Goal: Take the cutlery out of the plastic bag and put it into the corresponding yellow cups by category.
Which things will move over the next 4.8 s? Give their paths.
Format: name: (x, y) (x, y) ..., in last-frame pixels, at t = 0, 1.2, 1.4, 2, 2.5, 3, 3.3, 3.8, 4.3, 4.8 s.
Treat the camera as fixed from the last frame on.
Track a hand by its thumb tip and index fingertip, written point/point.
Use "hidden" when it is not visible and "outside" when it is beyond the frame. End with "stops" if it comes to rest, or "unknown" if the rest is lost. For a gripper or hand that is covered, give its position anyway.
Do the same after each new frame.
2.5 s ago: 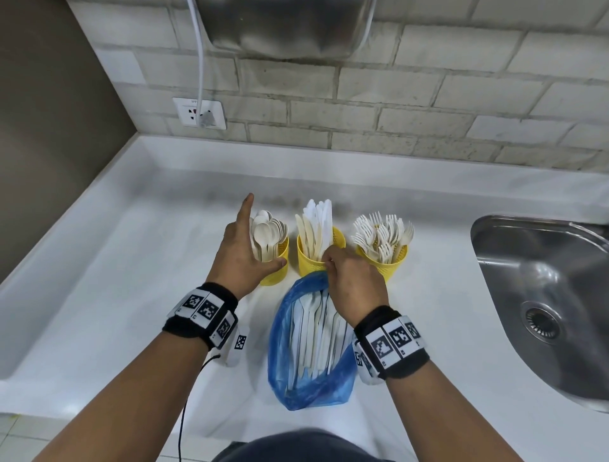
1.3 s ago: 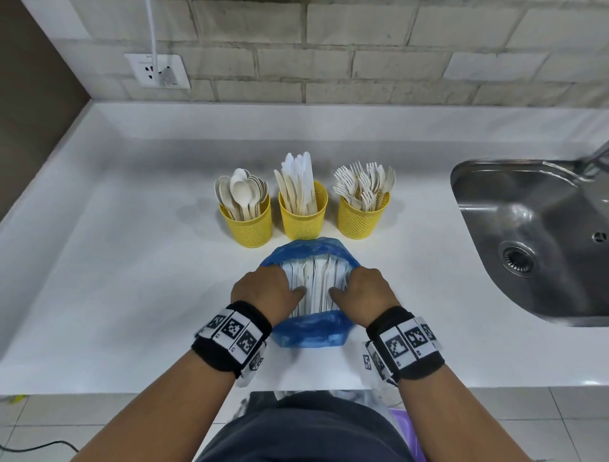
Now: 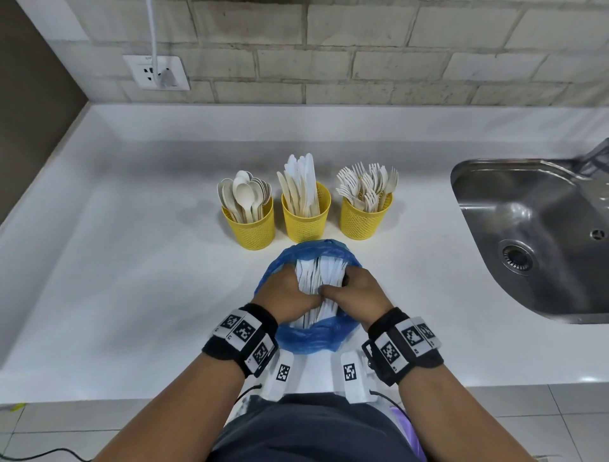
bunch of mixed white cutlery: (319, 283) (316, 281) (313, 284) (334, 274) (330, 247) (307, 211) (322, 215) (313, 211) (307, 218) (321, 209)
left hand: (326, 296)/(311, 272) (335, 315)/(322, 280) (326, 308)/(335, 289) (339, 299)/(344, 272) (335, 259)/(332, 257) (343, 217)/(346, 199) (369, 228)/(353, 213) (344, 222)/(360, 202) (334, 238)/(346, 229) (345, 225)/(356, 211)
right hand: (321, 291)/(324, 283) (315, 286)/(323, 290) (316, 274)/(320, 286) (360, 227)/(346, 222) (325, 237)/(313, 212) (352, 217)/(321, 233) (345, 212)/(318, 204) (334, 222)/(314, 211) (355, 178)/(343, 165) (378, 163)/(369, 159)

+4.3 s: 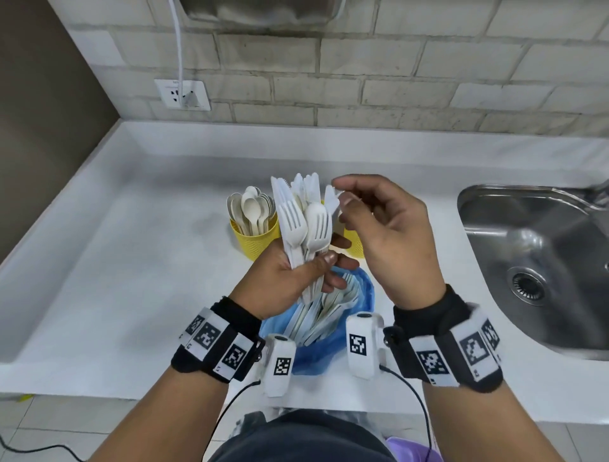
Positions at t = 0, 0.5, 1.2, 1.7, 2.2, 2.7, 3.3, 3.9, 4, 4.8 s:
bunch of mixed white cutlery: (304, 233) (315, 226) (332, 224) (336, 231) (339, 235) (355, 238) (365, 239) (363, 235) (362, 234) (328, 227)
bunch of white plastic knives: hidden (353, 208) (371, 209) (394, 205) (510, 170) (454, 180) (467, 180) (472, 159) (437, 176) (391, 167)
left hand: (329, 254)/(342, 246) (340, 243)/(352, 229) (355, 241)/(363, 232) (366, 246)/(373, 234) (369, 248)/(378, 243) (375, 253)/(389, 251) (381, 258)/(395, 254) (370, 256)/(377, 265) (363, 257)/(372, 268) (333, 249)/(340, 257)
right hand: (349, 199)/(338, 187) (372, 185)/(364, 182) (384, 191)/(379, 196) (397, 200)/(382, 210) (519, 145)/(491, 159) (416, 188)/(416, 192) (446, 172)/(436, 179) (429, 167)/(425, 179) (401, 192)/(397, 197) (358, 174)/(351, 186)

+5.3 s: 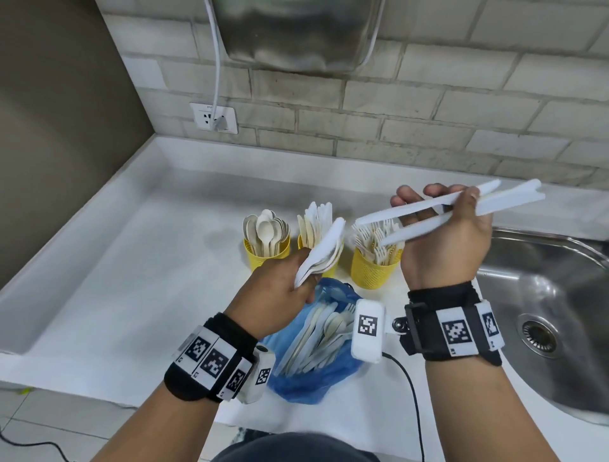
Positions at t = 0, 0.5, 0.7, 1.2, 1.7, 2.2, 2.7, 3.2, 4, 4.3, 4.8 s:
bunch of mixed white cutlery: (320, 254) (297, 234) (295, 231) (295, 230) (297, 230) (300, 233) (306, 246) (288, 234) (276, 258) (268, 249) (261, 241)
bunch of white plastic knives: (449, 210) (360, 212) (363, 203) (360, 204) (362, 205) (373, 196) (393, 204) (399, 207) (320, 219) (343, 213) (357, 208)
left hand: (317, 273)/(322, 276) (288, 253)/(290, 232) (276, 250)/(282, 227) (276, 247)/(279, 225) (281, 247)/(281, 223) (283, 253)/(287, 232) (295, 262)/(298, 236) (296, 246)/(304, 242) (296, 252)/(311, 251) (286, 241)/(301, 247) (276, 238)/(289, 247)
right hand: (468, 189)/(449, 189) (316, 215)/(320, 215) (323, 205)/(325, 204) (322, 211)/(321, 213) (324, 209)/(325, 212) (336, 198)/(335, 212) (392, 186)/(373, 193) (395, 190)/(392, 191) (295, 205)/(295, 244) (320, 204)/(322, 226) (340, 200)/(344, 221)

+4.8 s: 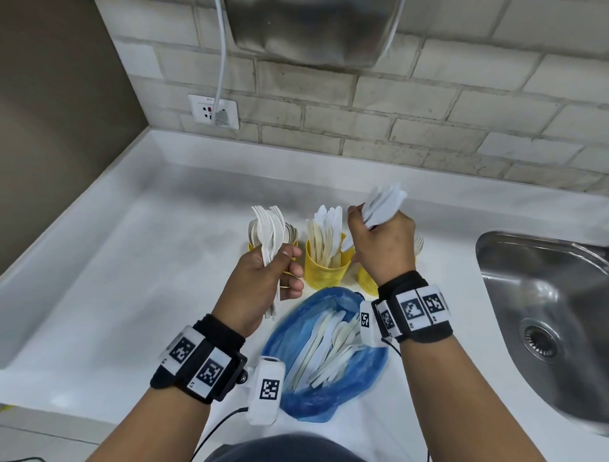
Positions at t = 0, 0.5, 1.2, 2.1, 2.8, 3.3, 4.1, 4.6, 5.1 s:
bunch of mixed white cutlery: (271, 250) (275, 246) (299, 248) (295, 238) (296, 232) hidden hidden hidden hidden
bunch of white plastic knives: (374, 215) (331, 235) hidden hidden hidden hidden (332, 233) stops
bunch of white plastic forks: hidden hidden hidden (342, 222) (349, 215) (346, 215) (381, 208) (319, 215) (364, 221)
white plastic spoon: hidden hidden hidden hidden (294, 225) (292, 224) (309, 228) (305, 233) (261, 208)
left hand: (288, 247)/(300, 256) (290, 248)/(303, 257) (318, 254)/(330, 272) (317, 247)/(317, 271) (313, 244)/(317, 230) (313, 243)/(308, 245) (299, 235)/(314, 256) (310, 249)/(312, 238) (268, 213)/(262, 203)
right hand: (355, 206)/(359, 228) (339, 210)/(343, 214) (321, 224)/(316, 234) (305, 224)/(317, 223) (319, 213)/(316, 220) (330, 212)/(326, 234) (348, 193)/(352, 222) (318, 225)/(308, 226) (338, 220)/(330, 222)

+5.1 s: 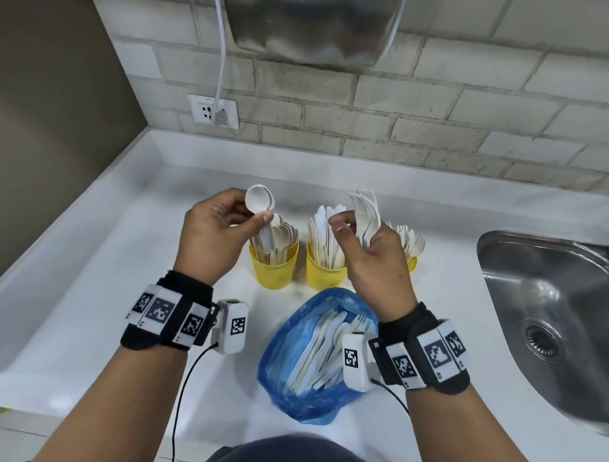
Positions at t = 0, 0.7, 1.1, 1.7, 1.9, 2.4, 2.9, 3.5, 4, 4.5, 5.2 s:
yellow cup of spoons: (274, 267) (274, 267) (274, 267) (274, 267) (274, 267) (274, 267) (274, 267) (274, 267) (274, 267) (274, 267) (293, 271)
yellow cup of knives: (325, 271) (325, 271) (325, 271) (325, 271) (325, 271) (325, 271) (325, 271) (325, 271) (365, 284) (349, 275) (328, 268)
yellow cup of forks: (409, 265) (409, 265) (409, 265) (409, 265) (409, 265) (409, 265) (409, 265) (409, 265) (409, 265) (398, 284) (392, 281)
bunch of white plastic forks: (366, 222) (368, 230) (367, 231) (381, 232) (384, 235) (388, 246) (412, 269) (460, 247) (425, 243) (398, 249) (397, 247)
white plastic spoon: (262, 210) (278, 226) (277, 232) (275, 240) stops
left hand: (269, 214)/(263, 204) (280, 253)/(291, 233) (288, 241)/(288, 219) (316, 237)/(320, 234) (361, 284)/(362, 278) (369, 272)/(377, 297) (399, 296)/(406, 304) (362, 264)/(367, 261) (337, 280)/(340, 272) (331, 274)/(332, 266) (283, 258)/(290, 253)
right hand: (339, 221)/(332, 223) (342, 231)/(337, 242) (341, 232)/(335, 243) (367, 219)/(356, 265) (375, 216)/(358, 256) (424, 219)/(401, 232) (456, 256)/(442, 246) (508, 226)/(495, 235) (456, 222)/(451, 232) (400, 269)/(416, 246) (410, 277)/(408, 275)

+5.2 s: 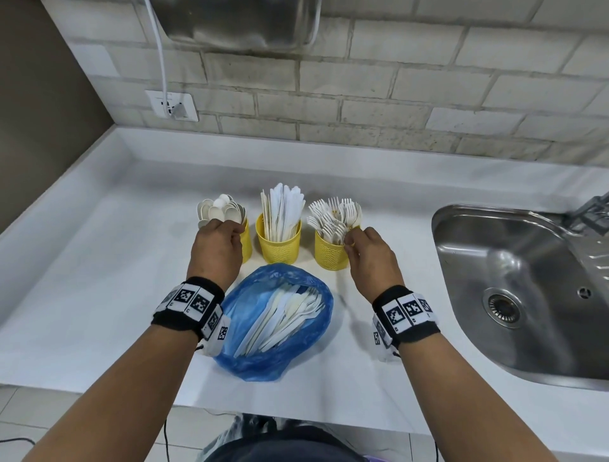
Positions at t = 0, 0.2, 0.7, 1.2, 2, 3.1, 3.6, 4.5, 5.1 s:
blue plastic bag: (274, 322) (274, 322) (274, 322) (274, 322) (275, 320) (276, 318) (279, 314) (288, 322) (300, 319)
bunch of mixed white cutlery: (281, 318) (281, 318) (281, 318) (287, 311) (297, 310) (296, 308) (285, 309) (245, 267) (235, 215)
left hand: (231, 235)/(238, 231) (227, 233)/(233, 229) (247, 252)/(239, 240) (292, 337)/(269, 307) (297, 333)/(271, 304) (300, 319)/(289, 307) (279, 326)/(280, 316) (258, 280)/(265, 281) (255, 215)/(258, 213)
right hand: (351, 246)/(350, 245) (352, 247)/(349, 246) (352, 254)/(355, 236) (299, 326)/(299, 330) (320, 333)/(320, 334) (332, 299)/(323, 290) (330, 292)/(329, 287) (350, 304)/(342, 307) (357, 306)/(355, 295)

